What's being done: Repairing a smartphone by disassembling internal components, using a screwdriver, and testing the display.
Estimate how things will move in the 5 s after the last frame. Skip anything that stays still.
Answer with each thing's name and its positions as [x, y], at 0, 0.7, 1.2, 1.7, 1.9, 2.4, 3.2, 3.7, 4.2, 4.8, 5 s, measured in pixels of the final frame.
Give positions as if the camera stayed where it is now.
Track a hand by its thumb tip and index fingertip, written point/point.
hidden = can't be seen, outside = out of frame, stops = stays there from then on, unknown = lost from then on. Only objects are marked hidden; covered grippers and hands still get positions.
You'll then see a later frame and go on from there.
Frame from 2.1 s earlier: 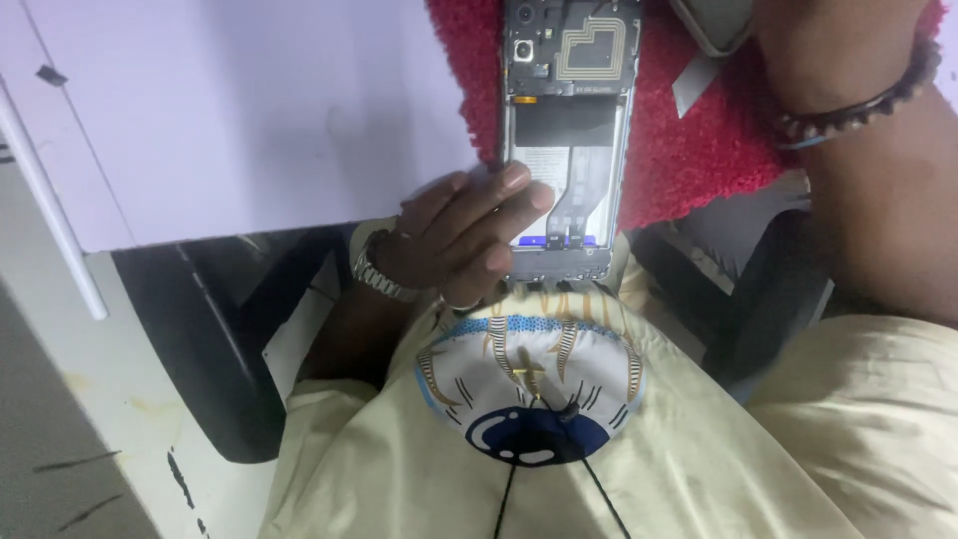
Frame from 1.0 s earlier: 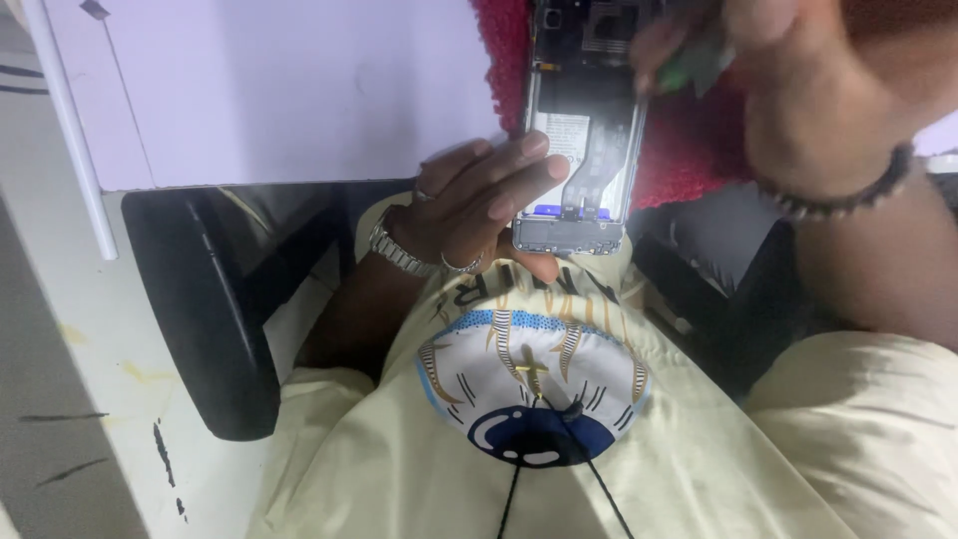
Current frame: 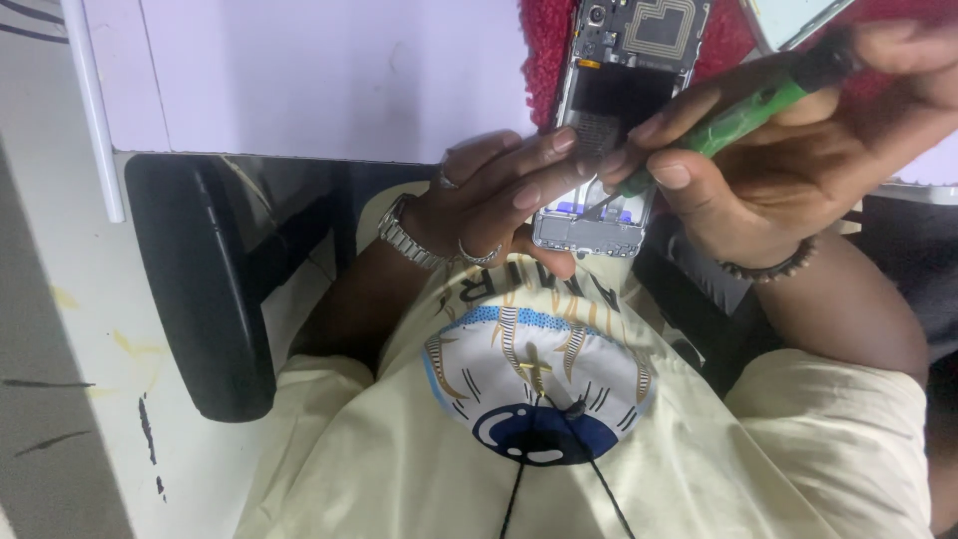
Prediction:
green screwdriver: [726, 127] [744, 174] [729, 185] [645, 230] [646, 233] [639, 240] [662, 228] [685, 223] [671, 223] [704, 185] [945, 25]
left hand: [577, 272]/[565, 175] [581, 270]/[558, 189] [579, 268]/[537, 199] [582, 271]/[547, 192] [579, 275]/[546, 188] [578, 268]/[557, 174] [578, 264]/[539, 192] [582, 265]/[540, 194] [581, 270]/[538, 198] [582, 277]/[539, 196] [577, 287]/[551, 220]
right hand: [653, 146]/[864, 59] [692, 182]/[951, 129] [676, 192]/[639, 118] [610, 270]/[690, 251] [634, 246]/[702, 250] [630, 290]/[665, 249] [603, 282]/[685, 208] [621, 293]/[701, 194] [618, 261]/[713, 202] [652, 218]/[818, 108] [822, 32]/outside

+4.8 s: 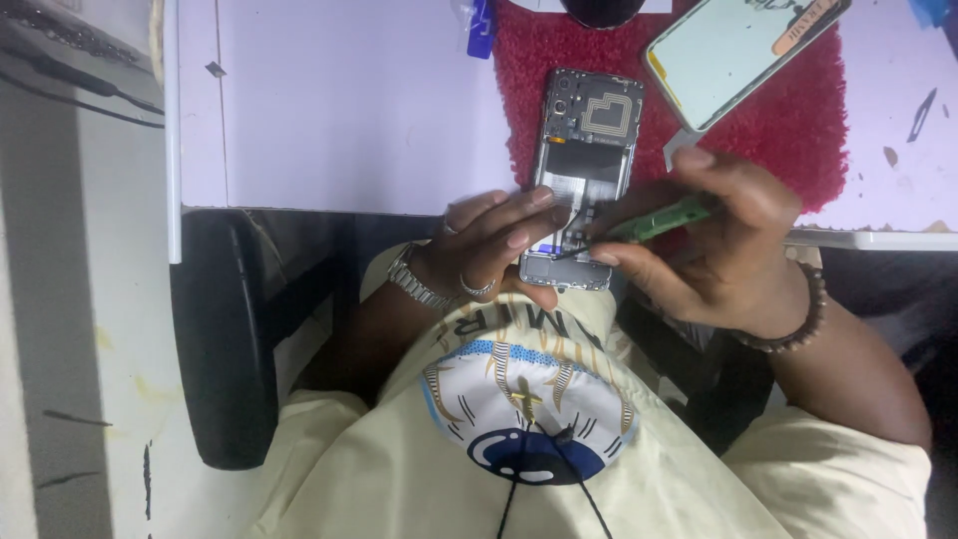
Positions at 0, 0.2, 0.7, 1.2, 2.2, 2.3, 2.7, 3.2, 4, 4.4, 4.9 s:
opened smartphone: [582, 180] [584, 182] [588, 186] [619, 190] [552, 237] [546, 236] [554, 214] [563, 218] [556, 214] stops
green screwdriver: [647, 226] [797, 114] [747, 123] stops
left hand: [562, 304]/[523, 237] [558, 312]/[533, 255] [578, 256]/[567, 262] [562, 307]/[516, 199] [510, 249]/[608, 201] [523, 244]/[587, 203] [532, 200]/[544, 137] [564, 227]/[529, 105] [562, 222]/[527, 104] [560, 223]/[523, 104] [558, 226]/[520, 106]
right hand: [612, 253]/[707, 171] [718, 118]/[933, 11] [644, 245]/[695, 124] [649, 226]/[622, 132] [592, 273]/[576, 197] [578, 280]/[570, 200] [599, 266]/[603, 246] [598, 252]/[611, 258] [586, 245]/[600, 254] stops

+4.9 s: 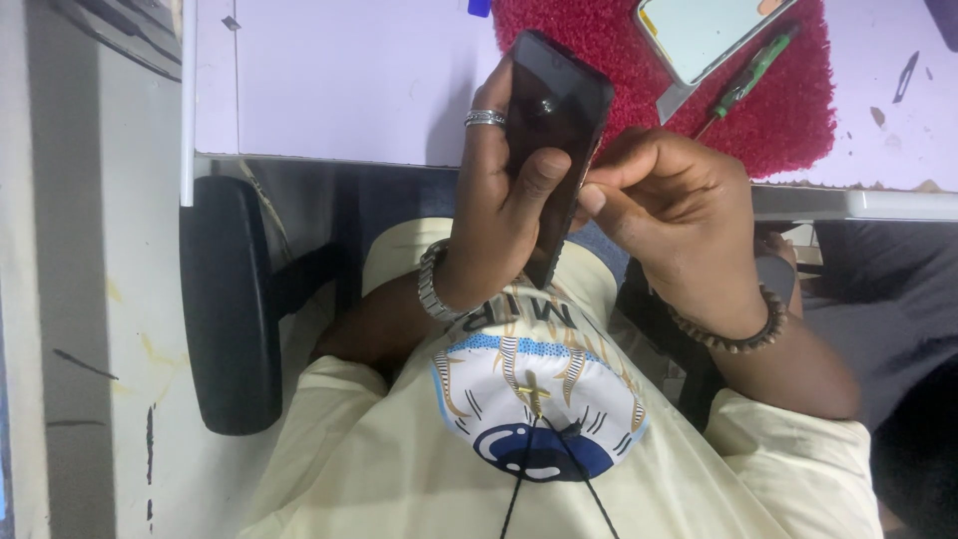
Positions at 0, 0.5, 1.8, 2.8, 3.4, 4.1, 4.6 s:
opened smartphone: [552, 154] [546, 142] [596, 71] [581, 70] [602, 67] [608, 72] [613, 72]
left hand: [556, 157]/[522, 52] [519, 108]/[507, 35] [444, 93]/outside [488, 84]/outside [508, 120]/[556, 55] [513, 116]/[566, 60] [518, 122]/[575, 62]
right hand: [579, 189]/[592, 197] [595, 155]/[596, 161] [691, 123]/[565, 74] [599, 183]/[559, 104] [602, 171]/[578, 95] [577, 172]/[581, 100] [597, 163]/[582, 116]

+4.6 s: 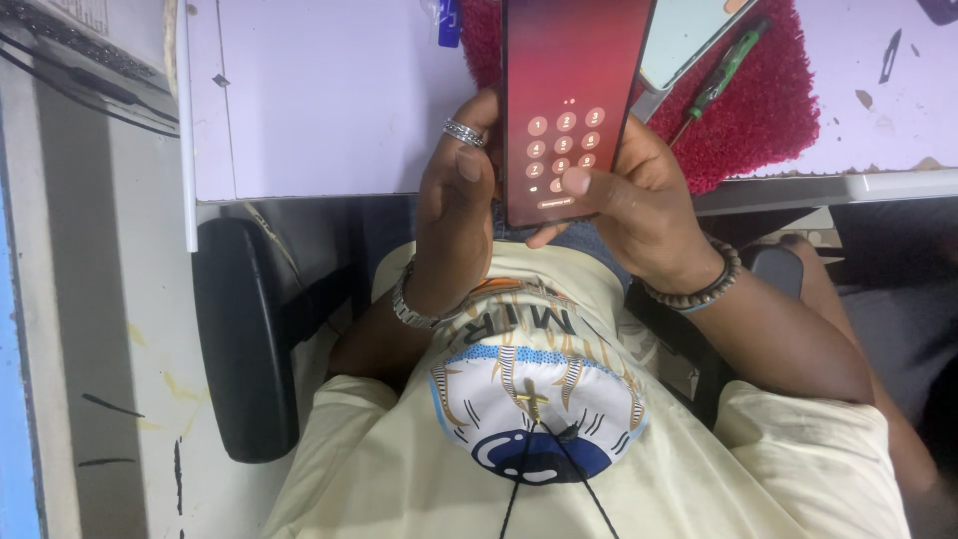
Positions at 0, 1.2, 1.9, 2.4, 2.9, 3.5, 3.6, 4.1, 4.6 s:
left hand: [473, 156]/[535, 87] [472, 147]/[533, 79] [479, 152]/[535, 88] [482, 162]/[549, 91] [489, 176]/[552, 93] [472, 157]/[540, 90] [471, 151]/[538, 81] [472, 156]/[538, 91] [482, 165]/[542, 95]
right hand: [568, 180]/[553, 134] [577, 193]/[548, 118] [579, 170]/[546, 127] [566, 182]/[555, 138] [565, 179]/[557, 138] [575, 216]/[550, 125] [574, 207]/[550, 126] [575, 213]/[550, 127] [583, 206]/[561, 129]

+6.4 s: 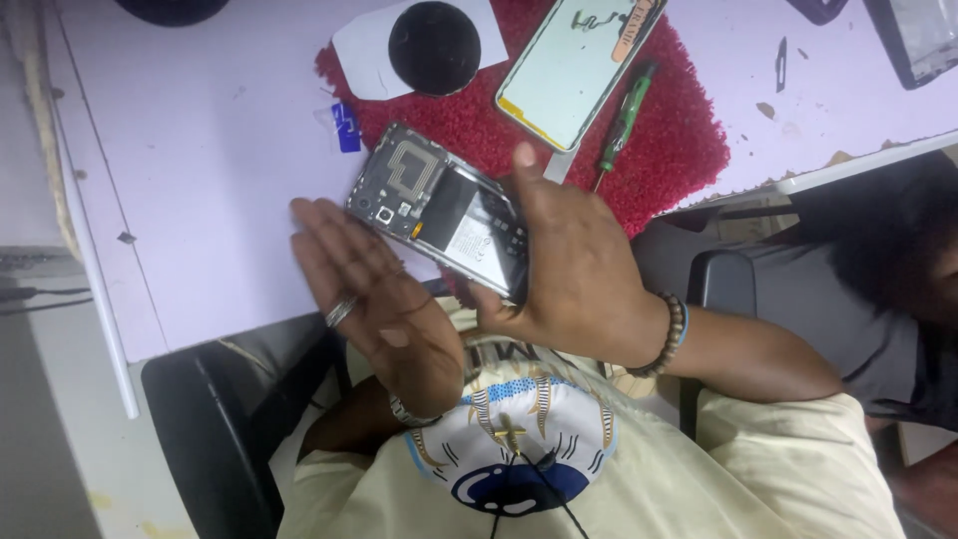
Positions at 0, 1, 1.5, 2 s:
left hand: [397, 330]/[298, 244] [467, 285]/[430, 285] [463, 289]/[435, 290] [414, 267]/[348, 237]
right hand: [474, 283]/[527, 150] [618, 43]/[646, 22] outside/[725, 9] [631, 29]/[644, 21]

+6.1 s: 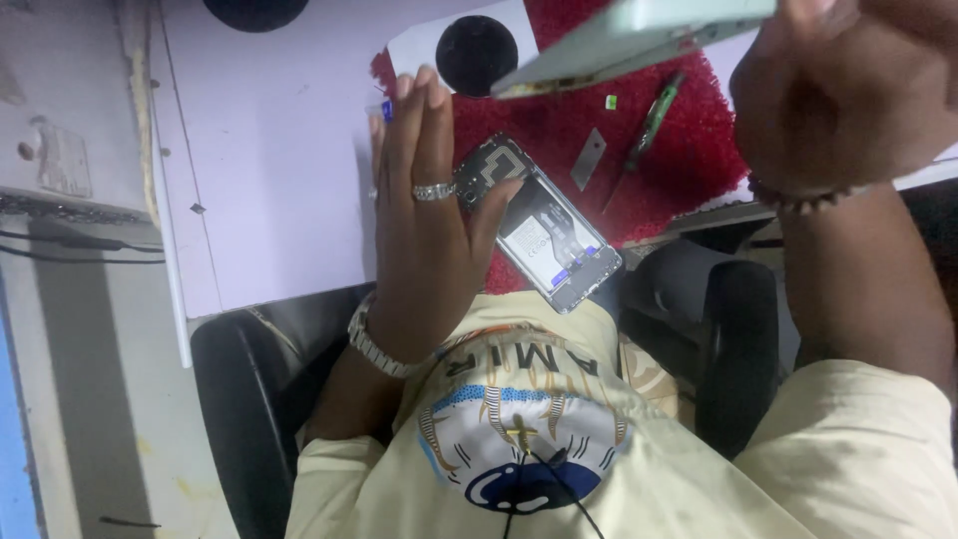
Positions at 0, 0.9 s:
mint green phone back cover: [644, 37] [315, 177]
left hand: [520, 177]/[440, 100] [325, 222]/[259, 195]
right hand: [787, 44]/[794, 48] [501, 377]/[519, 367]

